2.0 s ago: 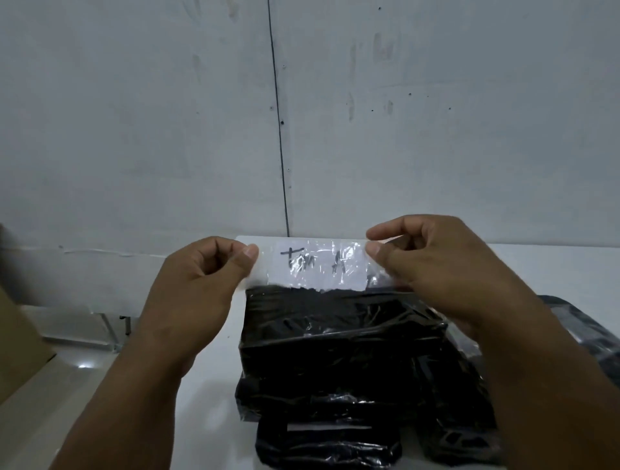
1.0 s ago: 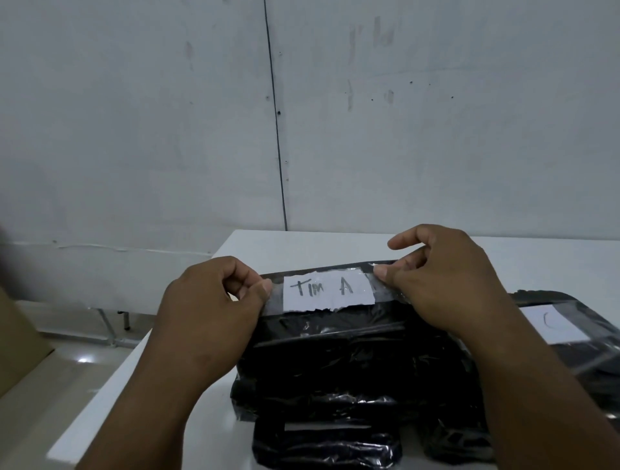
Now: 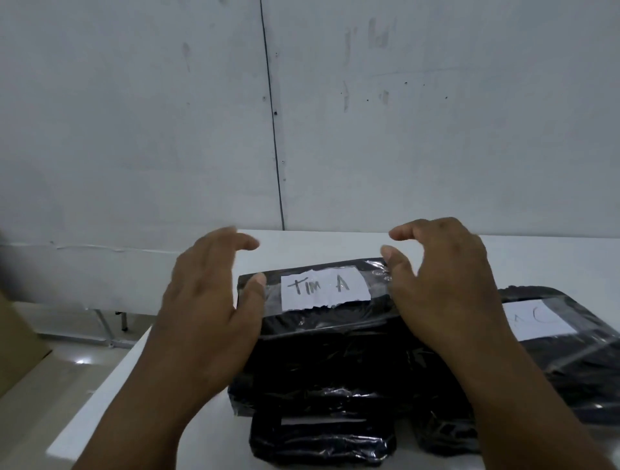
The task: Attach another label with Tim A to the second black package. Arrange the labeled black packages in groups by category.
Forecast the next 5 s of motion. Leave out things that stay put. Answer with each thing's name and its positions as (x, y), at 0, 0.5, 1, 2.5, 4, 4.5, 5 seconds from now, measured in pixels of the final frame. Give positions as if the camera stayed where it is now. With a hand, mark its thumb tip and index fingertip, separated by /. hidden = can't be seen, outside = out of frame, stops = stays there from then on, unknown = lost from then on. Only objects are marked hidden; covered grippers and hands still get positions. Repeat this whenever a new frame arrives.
taped paper label reading Tim A: (325, 288) (325, 288) (328, 288) (332, 293) (232, 231) hidden hidden
long black package labeled Tim A: (325, 308) (325, 308) (325, 308) (350, 320) (229, 248) (359, 296) hidden
small black package labeled Tim A: hidden hidden hidden hidden (335, 277) (411, 241) outside
left hand: (259, 270)/(262, 243) (310, 319)/(316, 256) (319, 327)/(307, 254) (323, 332)/(281, 293) (165, 251)/(143, 230) (258, 243)/(229, 210) (505, 180)/(457, 137)
right hand: (388, 246)/(390, 235) (325, 299)/(338, 255) (330, 311)/(362, 241) (328, 313)/(408, 254) (367, 316)/(377, 246) (457, 299)/(479, 209) outside

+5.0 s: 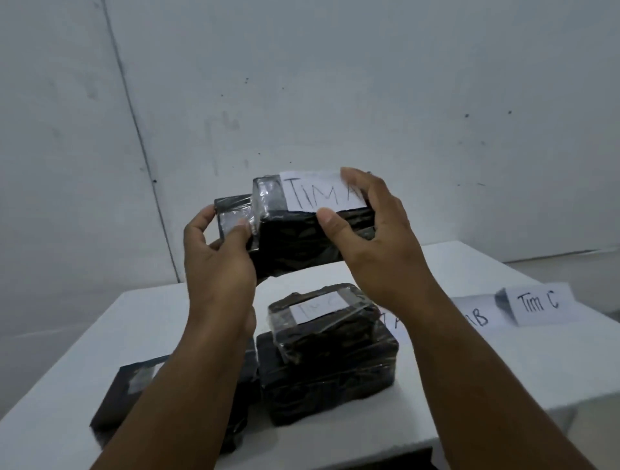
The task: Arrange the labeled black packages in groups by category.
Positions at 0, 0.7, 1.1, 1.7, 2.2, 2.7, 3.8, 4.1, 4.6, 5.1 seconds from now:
long black package labeled Tim A: (281, 250) (370, 239) (364, 279) (354, 300) (356, 284) stops
small black package labeled Tim A: (312, 204) (404, 202) (376, 243) (359, 261) (353, 265) stops
long black package labeled Tim B: (140, 392) (140, 392) (140, 392) (140, 392) (140, 392) (140, 392) (117, 356) (98, 361) (65, 376) (64, 409)
rounded black package labeled Tim B: (234, 426) (234, 426) (234, 426) (234, 426) (234, 426) (234, 426) (234, 426) (190, 429) (164, 364) (146, 389)
left hand: (240, 221)/(215, 201) (353, 178)/(366, 207) (355, 239)/(352, 253) (341, 260)/(339, 274) (327, 225)/(312, 238) (217, 270)/(223, 266) (120, 411)/(91, 343) (101, 414)/(68, 347) (78, 421)/(45, 380) (107, 458)/(94, 369)
right hand: (325, 212)/(339, 170) (401, 208)/(420, 194) (374, 247)/(385, 240) (358, 267)/(373, 261) (341, 237)/(356, 227) (263, 285)/(271, 263) (217, 373)/(221, 340) outside/(200, 368) (169, 411)/(174, 314) (162, 422)/(163, 336)

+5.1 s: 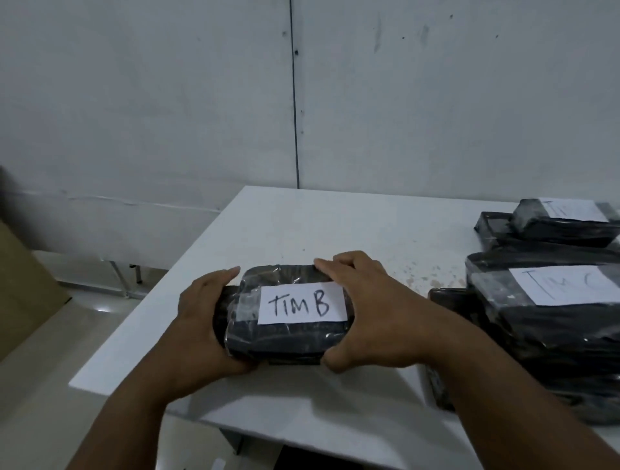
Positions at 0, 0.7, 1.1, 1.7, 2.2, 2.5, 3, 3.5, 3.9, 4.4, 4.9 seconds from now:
long black package labeled Tim B: (225, 318) (277, 350) (279, 310) outside outside outside outside outside outside outside outside
rounded black package labeled Tim B: (294, 310) (281, 298) (285, 255) outside outside outside outside outside outside outside outside
stack of two black packages labeled Tim C: (552, 325) (552, 325) (552, 325) (552, 325) (552, 325) (552, 325) (552, 325) (552, 325) (552, 325) (552, 325) (523, 335)
left hand: (256, 372)/(241, 271) (233, 288)/(239, 311) (225, 247)/(229, 249) outside outside outside outside outside outside outside/(584, 199) (575, 299)/(455, 286)
right hand: (323, 367)/(316, 256) (311, 299)/(342, 283) (325, 267)/(361, 225) outside outside outside outside outside outside outside outside

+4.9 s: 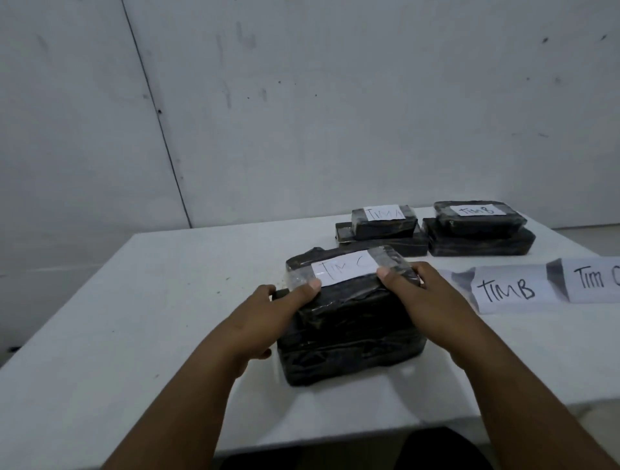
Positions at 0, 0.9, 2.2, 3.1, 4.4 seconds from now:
stack of two black packages labeled Tim C: (351, 312) (355, 229) (615, 202) (553, 219) (548, 217)
left hand: (320, 275)/(286, 286) (314, 205)/(292, 220) (591, 172)/(562, 196) (537, 185)/(508, 198) (523, 227)/(533, 175)
right hand: (382, 262)/(391, 275) (405, 197)/(424, 201) outside (584, 184)/(591, 205) (581, 181)/(578, 209)

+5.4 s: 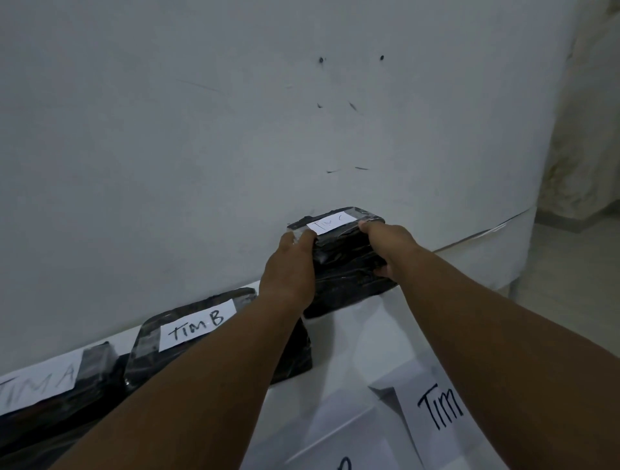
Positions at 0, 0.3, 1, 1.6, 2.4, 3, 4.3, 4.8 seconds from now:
long black package labeled Tim A: (44, 444) (44, 444) (44, 444) (44, 444) (44, 444) (44, 444) (44, 444) (68, 435)
long black package labeled Tim B: (289, 351) (289, 351) (289, 351) (254, 363) (240, 342) (233, 322) (222, 317) (222, 317)
rounded black package labeled Tim B: (197, 331) (197, 331) (197, 331) (207, 337) (214, 311) (213, 288) (221, 281) (221, 281)
left hand: (305, 280)/(313, 236) (304, 278)/(313, 233) (214, 342)/(203, 277) (207, 395)/(220, 328) (173, 362)/(190, 317) (183, 327)/(197, 294) outside (6, 449)/outside
right hand: (356, 221)/(367, 233) (358, 217)/(366, 236) (267, 261)/(293, 256) (236, 329)/(284, 304) (270, 345)/(264, 280) (265, 301)/(255, 258) (96, 402)/(104, 326) (112, 427)/(103, 346)

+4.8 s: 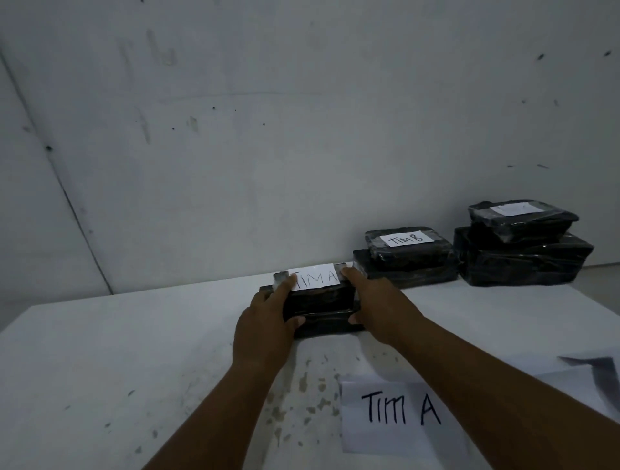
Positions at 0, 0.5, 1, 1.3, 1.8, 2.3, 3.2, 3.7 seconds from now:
long black package labeled Tim A: (318, 320) (313, 295) (312, 288) stops
small black package labeled Tim A: (315, 286) (309, 264) stops
folded paper sign reading Tim A: (400, 414) (400, 414) (400, 414) (400, 414) (400, 414) (400, 414) (341, 408) (338, 409)
left hand: (302, 314)/(290, 271) (298, 289)/(288, 250) (296, 283)/(287, 246) (292, 283)/(287, 246) (295, 294)/(285, 298) (341, 387)/(323, 369) (301, 414)/(294, 406) (295, 413)/(287, 410)
right hand: (351, 323)/(343, 269) (345, 291)/(335, 246) (344, 283)/(335, 240) (345, 281)/(334, 239) (345, 282)/(345, 227) (419, 391)/(424, 337) (390, 418)/(394, 370) (385, 415)/(393, 371)

